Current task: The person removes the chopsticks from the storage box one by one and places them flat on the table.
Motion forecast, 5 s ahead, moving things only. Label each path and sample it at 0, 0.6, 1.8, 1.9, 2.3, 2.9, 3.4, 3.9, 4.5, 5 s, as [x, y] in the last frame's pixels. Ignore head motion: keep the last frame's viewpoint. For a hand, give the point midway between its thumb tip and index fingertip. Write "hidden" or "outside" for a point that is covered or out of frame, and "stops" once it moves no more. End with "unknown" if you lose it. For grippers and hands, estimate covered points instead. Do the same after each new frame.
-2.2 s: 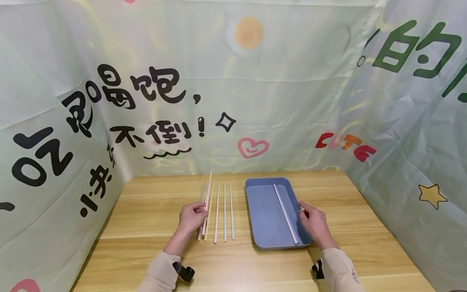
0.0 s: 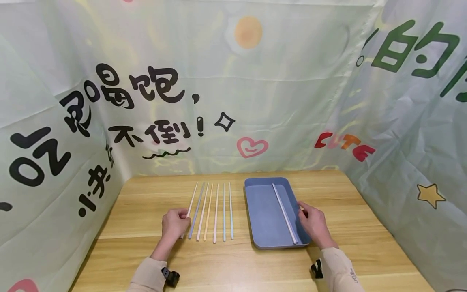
left hand: [190, 217] [206, 206] [271, 208] [274, 210] [282, 217] [286, 219] [290, 220] [290, 220] [291, 222] [288, 223]

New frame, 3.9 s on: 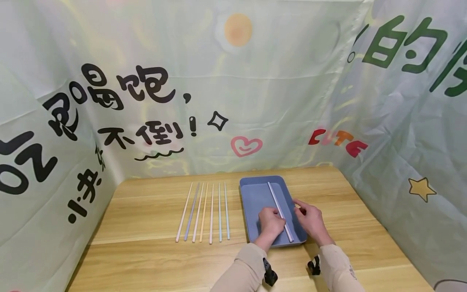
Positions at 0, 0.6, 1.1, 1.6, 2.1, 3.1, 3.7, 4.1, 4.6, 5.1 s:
pale pink chopstick: [279, 212] [279, 212] [278, 212] [275, 212] [273, 212] [253, 203] [225, 201] [211, 204] [192, 206] [179, 208]
left hand: [286, 218] [286, 220] [284, 221] [283, 223] [281, 219] [257, 211] [229, 209] [215, 210] [195, 213] [181, 216]

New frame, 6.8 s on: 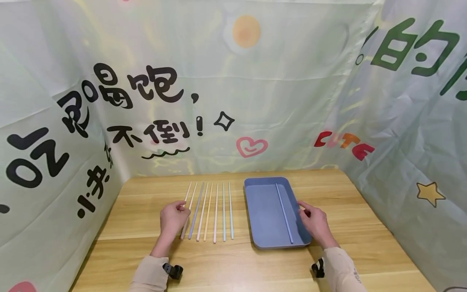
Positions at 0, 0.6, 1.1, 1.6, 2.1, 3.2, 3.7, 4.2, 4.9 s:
blue chopstick: [284, 213] [284, 213] [284, 213] [284, 213] [284, 213] [284, 213] [284, 213] [284, 211] [258, 203]
left hand: [189, 208] [219, 197] [255, 199] [277, 207] [287, 217] [291, 224] [292, 224] [290, 221] [261, 212]

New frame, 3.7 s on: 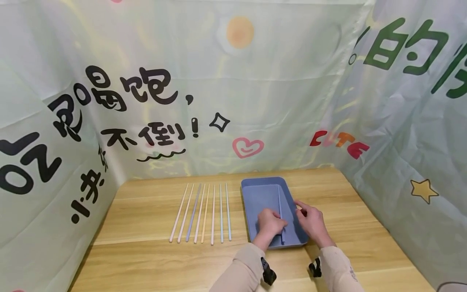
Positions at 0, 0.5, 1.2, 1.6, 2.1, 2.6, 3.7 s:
blue chopstick: [281, 213] [281, 210] [255, 203] [230, 202] [198, 208] [181, 210] [172, 212]
left hand: [289, 223] [287, 221] [258, 213] [232, 210] [199, 215] [183, 217] [171, 221]

